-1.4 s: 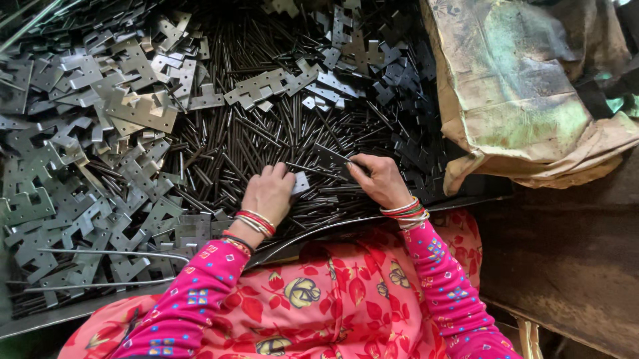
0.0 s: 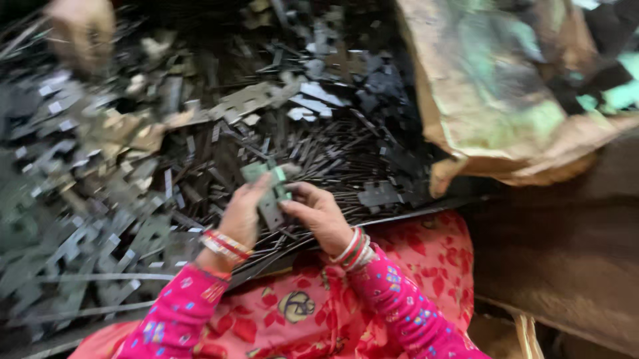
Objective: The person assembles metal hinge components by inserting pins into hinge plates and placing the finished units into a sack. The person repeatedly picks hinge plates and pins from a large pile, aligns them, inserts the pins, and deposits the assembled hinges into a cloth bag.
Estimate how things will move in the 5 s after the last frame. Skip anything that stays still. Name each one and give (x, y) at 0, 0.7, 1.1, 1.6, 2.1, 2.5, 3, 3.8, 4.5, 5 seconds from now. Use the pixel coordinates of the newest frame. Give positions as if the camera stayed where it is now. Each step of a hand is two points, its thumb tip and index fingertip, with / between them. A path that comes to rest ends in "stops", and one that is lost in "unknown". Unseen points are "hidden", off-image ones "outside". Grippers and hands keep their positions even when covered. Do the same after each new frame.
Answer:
metal hinge plates: (268, 191) (553, 91) (471, 61) (471, 61) (471, 61) hidden hidden hidden hidden hidden
U-shaped metal wire tool: (92, 291) (92, 291) (92, 291) (92, 291) (93, 252) (214, 225) (233, 152) (213, 197) (342, 125) (348, 121)
left hand: (260, 174)/(285, 172) (294, 203)/(290, 195) (187, 165)/(171, 162) (48, 255)/(43, 249) (77, 261)/(66, 246) (216, 219)/(213, 202) (247, 191)/(243, 177) (195, 190)/(211, 167) (350, 130)/(348, 99) (346, 116)/(359, 93)
right hand: (285, 201)/(278, 187) (491, 62)/(529, 49) (288, 213)/(293, 199) (287, 213)/(295, 201) (283, 208)/(292, 194) (249, 227)/(261, 223) (286, 251)/(282, 217) (378, 177)/(384, 175) (401, 162)/(405, 167) (400, 165)/(404, 169)

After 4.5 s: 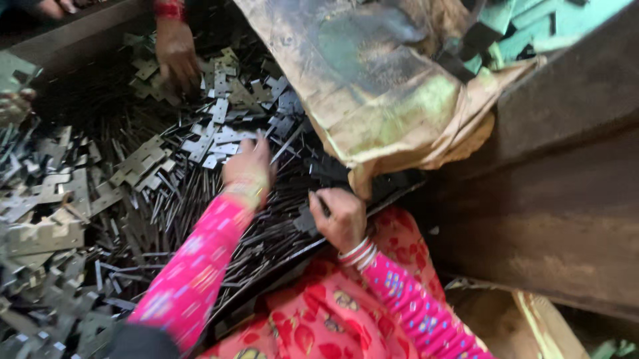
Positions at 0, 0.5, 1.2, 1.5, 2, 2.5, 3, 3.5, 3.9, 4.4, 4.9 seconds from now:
U-shaped metal wire tool: (259, 165) (272, 154) (306, 178) (280, 193) (245, 190) (233, 224) (264, 190) (191, 208) (203, 195) (157, 196) (106, 197)
left hand: (271, 166)/(258, 135) (269, 149)/(274, 122) (319, 184)/(332, 171) (292, 193)/(312, 171) (228, 217)/(246, 186) (230, 226)/(257, 204) (265, 200)/(284, 173) (208, 192)/(206, 184) (204, 204)/(220, 174) (241, 133)/(248, 103) (101, 200)/(109, 163)
right hand: (311, 194)/(318, 198) (310, 198)/(317, 201) (311, 200)/(319, 205) (318, 194)/(326, 202) (318, 193)/(326, 200) (320, 196)/(325, 202) (325, 195)/(328, 203) (321, 198)/(327, 207) (321, 200)/(328, 209) (320, 200)/(328, 206) (318, 204)/(327, 212)

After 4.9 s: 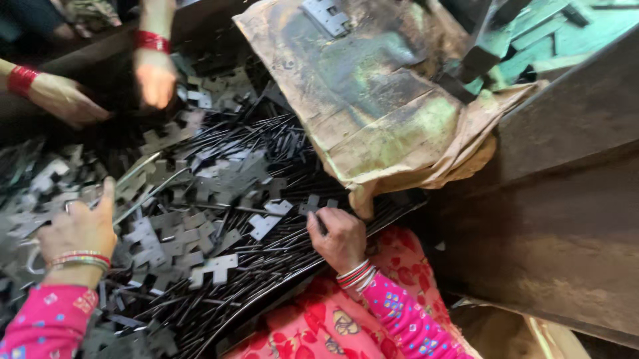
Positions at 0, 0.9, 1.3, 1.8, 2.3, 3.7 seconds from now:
U-shaped metal wire tool: (110, 209) (200, 226) (206, 245) (212, 269) (174, 295) hidden
left hand: (106, 212)/(115, 177) (187, 251)/(194, 209) (303, 197)/(303, 172) (197, 277)/(216, 244) (160, 306)/(166, 260) outside
right hand: (310, 214)/(319, 222) (313, 215)/(322, 222) (325, 216)/(324, 221) (319, 212)/(323, 217) (285, 265)/(294, 243) (137, 304)/(122, 287)

